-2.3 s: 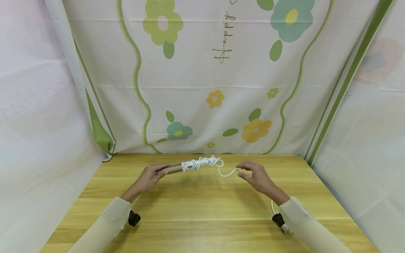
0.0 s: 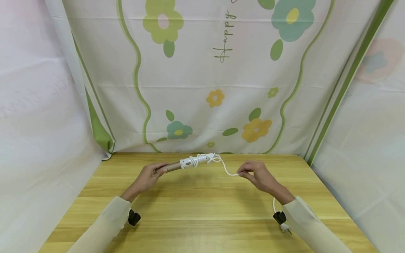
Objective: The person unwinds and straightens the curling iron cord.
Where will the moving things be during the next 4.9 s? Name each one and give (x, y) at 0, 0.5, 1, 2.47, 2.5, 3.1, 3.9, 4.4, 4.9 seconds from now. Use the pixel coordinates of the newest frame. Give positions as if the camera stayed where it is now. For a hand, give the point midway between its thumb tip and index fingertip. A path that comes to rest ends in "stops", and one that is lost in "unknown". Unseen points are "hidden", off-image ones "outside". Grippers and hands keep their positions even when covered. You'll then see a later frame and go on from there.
white and gold curling iron with cord: (187, 163) (187, 162) (188, 165) (181, 155) (181, 155) (183, 155) (186, 161) stops
left hand: (167, 168) (166, 167) (168, 169) (161, 163) (160, 163) (162, 162) (166, 165) stops
right hand: (239, 176) (237, 181) (242, 168) (238, 179) (238, 180) (239, 192) (230, 170) (220, 161) (217, 162)

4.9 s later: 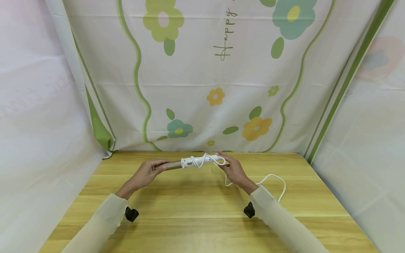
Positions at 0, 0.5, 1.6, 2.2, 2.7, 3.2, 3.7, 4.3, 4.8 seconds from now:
right hand: (218, 161) (219, 163) (224, 166) (230, 167) (234, 153) (235, 160) (236, 170) (242, 165) (247, 149)

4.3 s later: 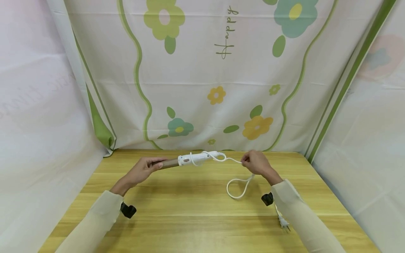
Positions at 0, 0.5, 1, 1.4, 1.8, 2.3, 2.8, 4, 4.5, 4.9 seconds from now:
white and gold curling iron with cord: (185, 160) (185, 167) (184, 167) (182, 163) (181, 159) (181, 157) (180, 163) (170, 187) (144, 178) (125, 179)
left hand: (165, 163) (164, 168) (163, 168) (160, 166) (159, 163) (159, 161) (158, 166) (147, 183) (120, 185) (99, 191)
right hand: (243, 164) (248, 148) (253, 141) (254, 144) (248, 158) (249, 168) (252, 160) (270, 140) (269, 141) (265, 141)

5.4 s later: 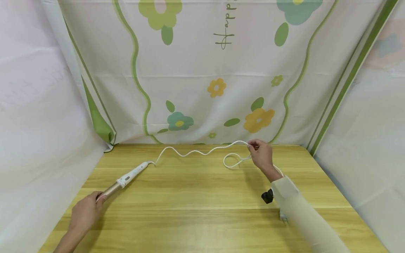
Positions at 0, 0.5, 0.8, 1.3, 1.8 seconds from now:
left hand: (101, 197) (107, 205) (109, 205) (110, 203) (111, 202)
right hand: (248, 145) (241, 158) (252, 165) (276, 171) (287, 177)

